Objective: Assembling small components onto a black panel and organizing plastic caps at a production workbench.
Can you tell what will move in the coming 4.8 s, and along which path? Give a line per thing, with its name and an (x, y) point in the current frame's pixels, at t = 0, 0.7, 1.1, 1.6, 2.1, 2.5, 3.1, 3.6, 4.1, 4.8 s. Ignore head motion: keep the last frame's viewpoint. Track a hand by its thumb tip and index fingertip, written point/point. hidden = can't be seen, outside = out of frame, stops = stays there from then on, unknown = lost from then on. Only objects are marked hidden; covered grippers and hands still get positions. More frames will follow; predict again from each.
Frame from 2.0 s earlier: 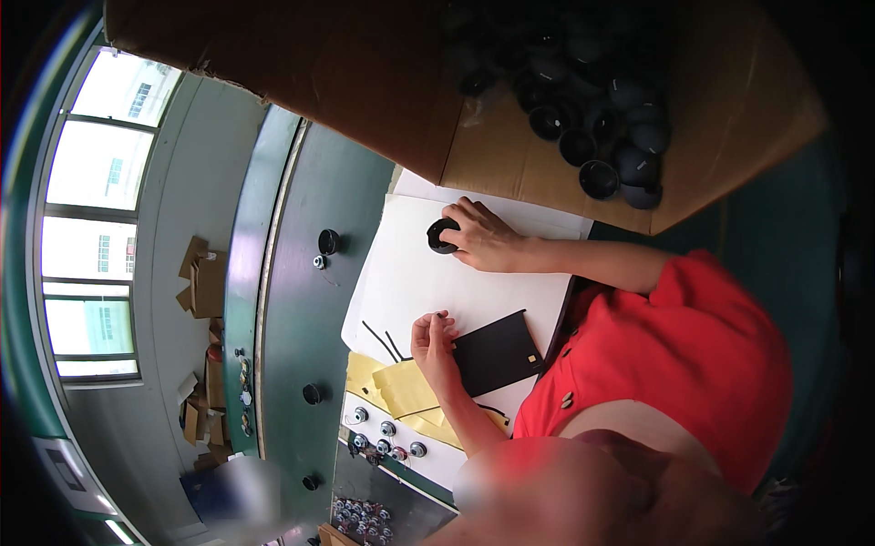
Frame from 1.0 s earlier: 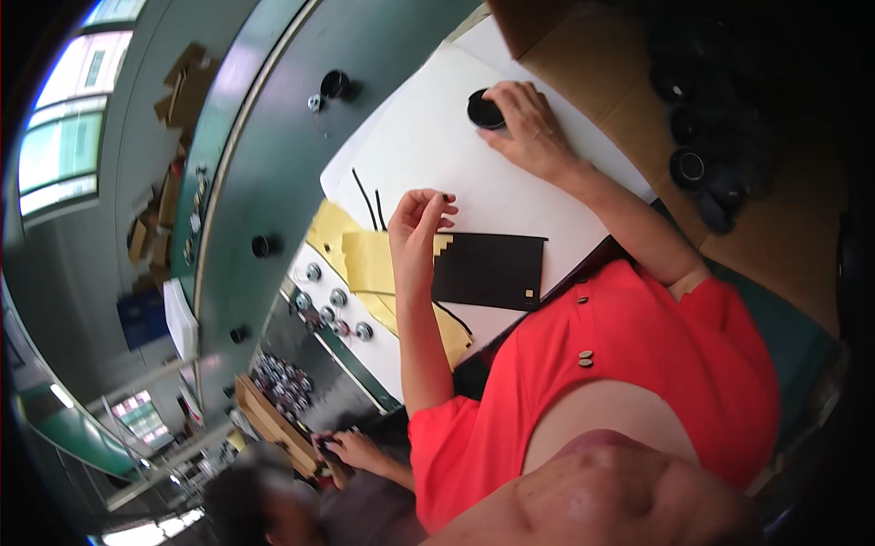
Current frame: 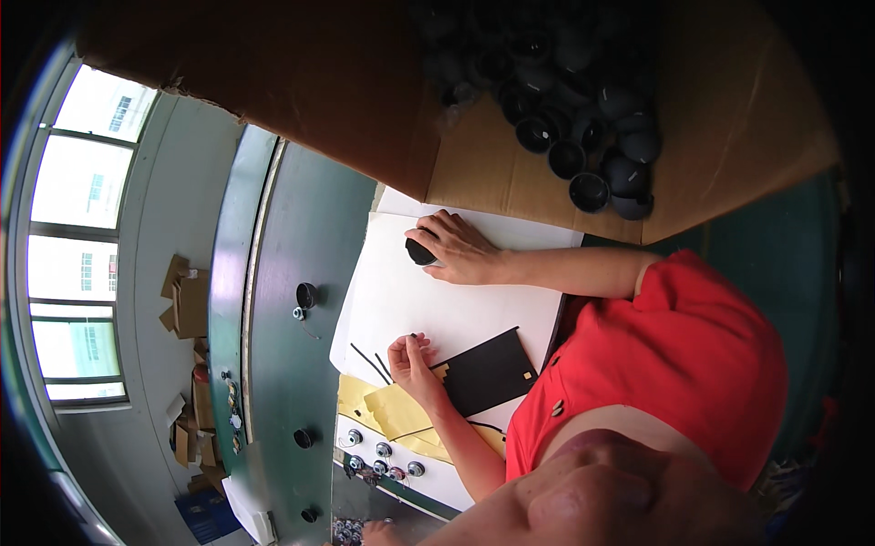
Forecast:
round black plastic cap: (420, 250) (424, 246) (424, 245) (429, 243) (426, 239) (432, 233) (430, 234) (432, 233) (432, 234) (426, 242)
tiny black foam pad: (418, 336) (421, 334) (420, 328) (423, 328) (422, 326) (423, 321) (421, 320) (423, 321) (424, 319) (417, 330)
left hand: (409, 340)/(412, 338) (415, 337)/(418, 336) (417, 332)/(419, 331) (420, 330)/(423, 330) (418, 329)/(422, 329) (421, 325)/(424, 325) (420, 323)/(423, 324) (421, 324)/(424, 324) (423, 322)/(426, 322) (411, 334)/(417, 333)
right hand: (430, 270)/(412, 237) (438, 265)/(420, 231) (438, 254)/(416, 226) (441, 250)/(419, 223) (437, 248)/(418, 217) (435, 243)/(420, 211) (434, 243)/(417, 213) (435, 243)/(417, 213) (437, 242)/(420, 214) (436, 255)/(417, 223)

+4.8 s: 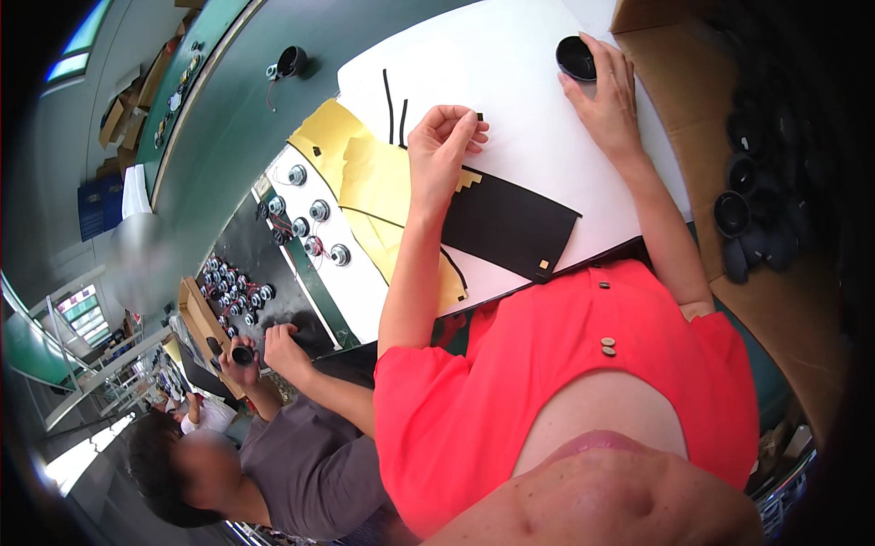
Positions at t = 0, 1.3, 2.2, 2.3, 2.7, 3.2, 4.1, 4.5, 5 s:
round black plastic cap: (576, 59) (582, 63) (653, 61) (671, 59) (675, 60) (693, 67) stops
tiny black foam pad: (480, 117) (517, 126) (509, 119) (508, 119) (506, 119) (511, 118) stops
left hand: (472, 115)/(475, 120) (511, 125)/(508, 126) (505, 120)/(504, 122) (503, 119)/(502, 120) (501, 119)/(500, 120) (505, 119)/(502, 118) stops
right hand: (563, 76)/(583, 37) (571, 83)/(589, 42) (631, 76)/(663, 45) (653, 69)/(685, 46) (659, 65)/(691, 48) (549, 22)/outside outside outside (533, 13)/outside

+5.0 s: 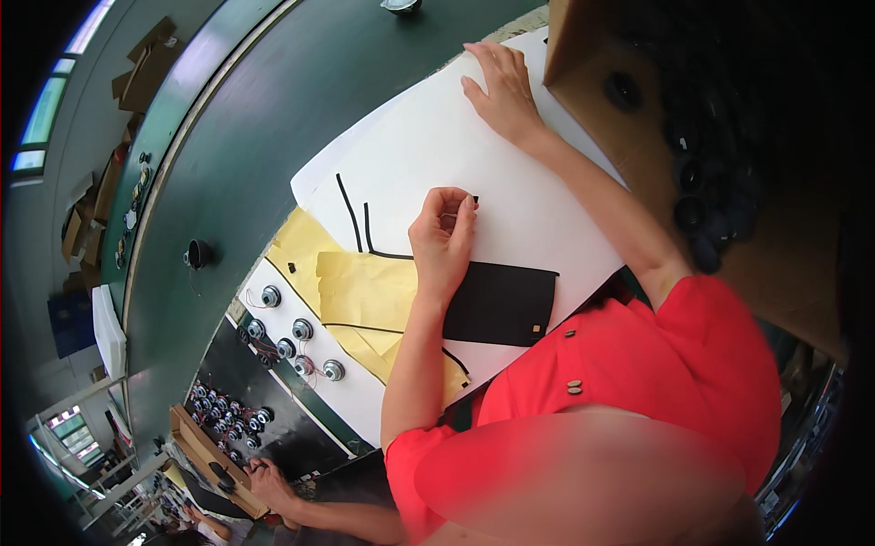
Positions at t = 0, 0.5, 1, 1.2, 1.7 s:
right hand: (466, 81)/(470, 49) (468, 92)/(469, 62) (498, 4)/outside (495, 1)/outside (482, 3)/outside

